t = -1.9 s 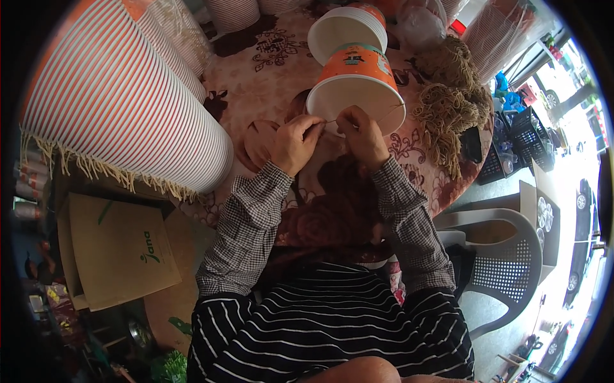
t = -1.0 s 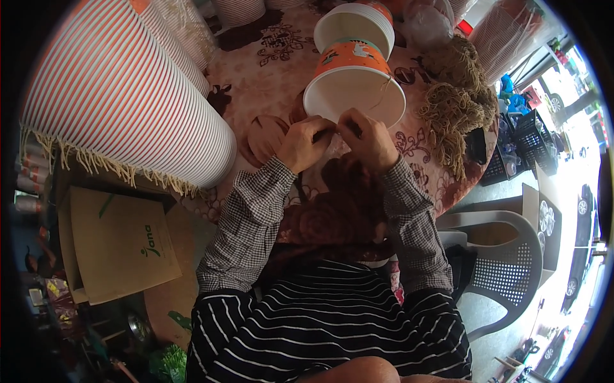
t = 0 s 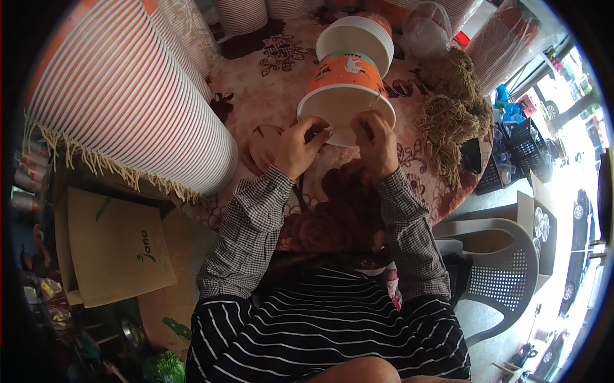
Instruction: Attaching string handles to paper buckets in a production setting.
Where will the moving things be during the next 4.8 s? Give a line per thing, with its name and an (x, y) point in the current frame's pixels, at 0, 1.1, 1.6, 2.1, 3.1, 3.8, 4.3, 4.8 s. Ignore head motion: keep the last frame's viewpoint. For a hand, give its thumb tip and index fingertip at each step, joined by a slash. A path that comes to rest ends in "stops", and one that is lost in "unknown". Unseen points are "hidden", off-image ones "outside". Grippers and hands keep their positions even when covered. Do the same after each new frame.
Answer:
piece of twine: (372, 105) (352, 104) (350, 108) (373, 110) (368, 108) (369, 109) (371, 110) (380, 114)
right hand: (355, 126)/(356, 121) (340, 133)/(339, 128) (337, 138)/(340, 131) (340, 136)/(342, 131) (339, 136)/(338, 127) (344, 132)/(346, 128) (347, 130)/(348, 128) (352, 127)/(356, 124)

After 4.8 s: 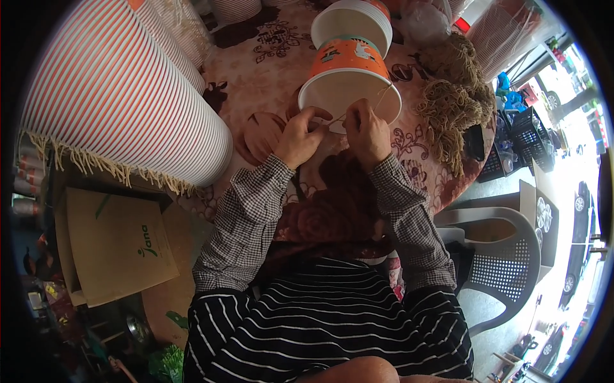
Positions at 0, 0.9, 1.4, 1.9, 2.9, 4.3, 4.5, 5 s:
orange paper bucket: (349, 83) (350, 83) (343, 81) (353, 85) (304, 79) (307, 69) (314, 63) (302, 89)
piece of twine: (378, 99) (378, 107) (371, 98) (362, 115) (347, 78) (324, 83) (335, 82) (352, 107)
left hand: (326, 126)/(330, 115) (335, 126)/(334, 111) (334, 126)/(334, 118) (327, 124)/(325, 118) (302, 104)/(298, 97) (275, 94)/(269, 90) (284, 105)/(279, 97) (246, 110)/(234, 93)
right hand: (350, 112)/(354, 110) (342, 115)/(345, 111) (342, 116)/(344, 106) (400, 102)/(402, 97) (335, 124)/(336, 116) (345, 108)/(343, 106) (351, 103)/(351, 103) (369, 100)/(363, 100)

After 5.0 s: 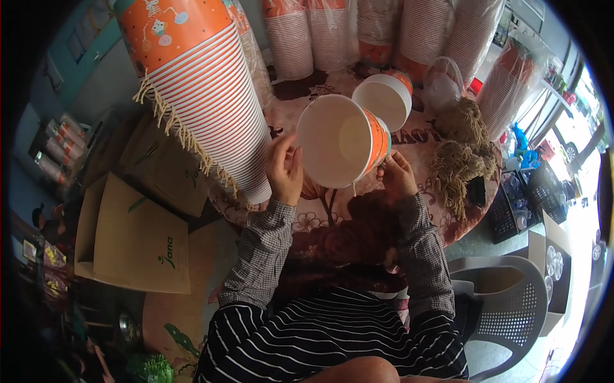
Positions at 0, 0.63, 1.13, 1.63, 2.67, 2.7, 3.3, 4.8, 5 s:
orange paper bucket: (342, 141) (332, 154) (332, 150) (362, 79) (153, 3) (148, 5) (160, 30) (169, 13) (169, 13)
left hand: (303, 148)/(297, 134) (295, 120)/(293, 117) (290, 112)/(290, 114) (309, 137)/(310, 132) (338, 189)/(335, 171) (338, 189)/(335, 171) (339, 189)/(336, 171) (329, 190)/(327, 176) (329, 190)/(327, 175)
right hand: (390, 155)/(386, 155) (382, 160)/(379, 160) (378, 164)/(376, 160) (417, 115)/(409, 114) unknown

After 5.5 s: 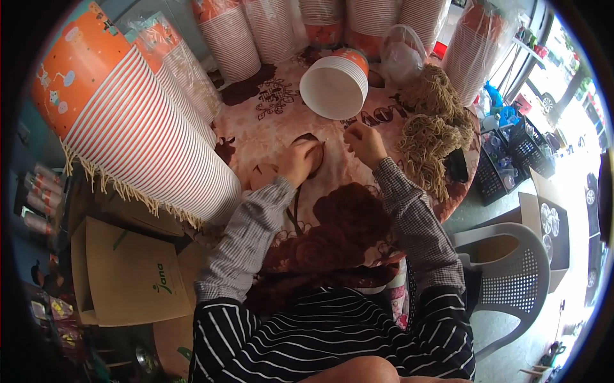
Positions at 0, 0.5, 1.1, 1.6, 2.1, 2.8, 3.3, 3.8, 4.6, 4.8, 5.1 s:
orange paper bucket: (333, 89) (333, 89) (333, 89) (330, 90) (329, 93) (344, 98) (322, 122) (280, 117) stops
short stack of paper buckets: (339, 78) (339, 78) (339, 78) (339, 78) (344, 78) (352, 74) (358, 84) stops
piece of twine: (345, 129) (350, 140) (359, 136) (369, 122) (369, 110) (391, 107) (393, 104) (369, 136) (355, 133) stops
left hand: (317, 150)/(319, 142) (320, 149)/(318, 147) (224, 289)/(229, 281) (306, 95)/(297, 83) (307, 94)/(298, 93) (321, 109)/(315, 106) (285, 108)/(278, 108) (261, 146)/(253, 137) (311, 145)/(309, 146) (311, 150)/(309, 148) (310, 152)/(309, 147)
right hand: (350, 137)/(351, 137) (355, 138)/(357, 138) (357, 135)/(358, 136) (369, 121)/(370, 121) (369, 106)/(367, 108) (392, 107)/(387, 109) (393, 106)/(392, 107) (333, 159)/(333, 154) (321, 150)/(323, 142) stops

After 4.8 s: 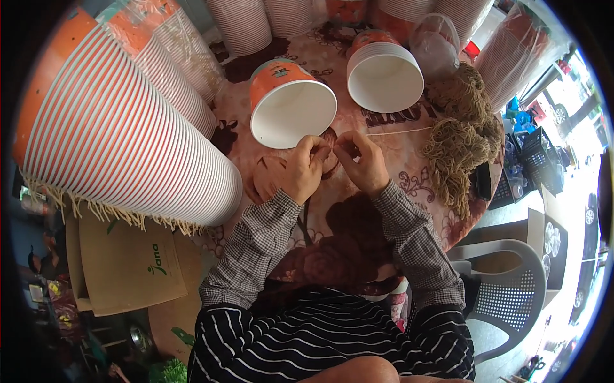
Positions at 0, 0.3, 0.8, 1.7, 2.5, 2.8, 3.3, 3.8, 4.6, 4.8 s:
orange paper bucket: (292, 104) (292, 104) (292, 104) (307, 89) (307, 97) (305, 96) (311, 100) (310, 101) (306, 105) (306, 104)
piece of twine: (380, 134) (381, 133) (384, 137) (368, 119) (381, 145) (377, 139) (382, 144) stops
left hand: (326, 146)/(323, 144) (324, 149)/(323, 143) (322, 146)/(320, 141) (352, 105)/(325, 86) (318, 146)/(319, 134) (317, 143)/(314, 133) (324, 149)/(317, 136) (326, 150)/(316, 130) (335, 144)/(331, 133) (334, 141)/(331, 133)
right hand: (339, 151)/(342, 142) (341, 150)/(344, 143) (337, 153)/(339, 149) (370, 121)/(366, 122) (343, 142)/(337, 145) (345, 140)/(340, 145) (342, 145)/(339, 147) (340, 146)/(339, 147) (341, 144)/(340, 134) (339, 147)/(340, 133)

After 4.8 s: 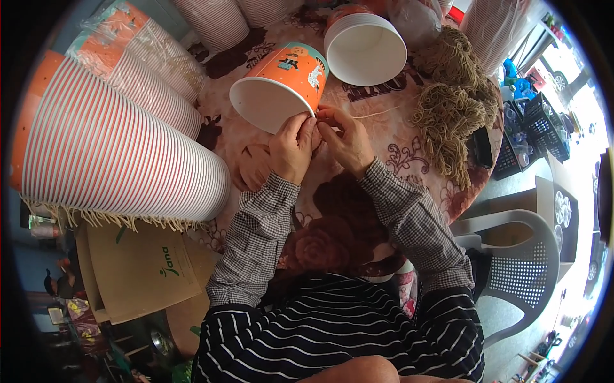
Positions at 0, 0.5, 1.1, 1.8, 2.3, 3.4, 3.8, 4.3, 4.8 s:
orange paper bucket: (280, 88) (276, 89) (257, 114) (261, 113) (266, 111) (269, 115) stops
left hand: (313, 120)/(310, 112) (314, 115)/(311, 107) (315, 119)/(313, 113) (309, 117)/(310, 111) (315, 129)/(319, 121) stops
right hand: (320, 125)/(320, 112) (316, 129)/(320, 109) (308, 128)/(306, 108) (333, 127)/(332, 121) (325, 135)/(319, 128) (323, 137)/(322, 125) (322, 136)/(322, 125) (326, 130)/(329, 125) (332, 125)/(335, 122)

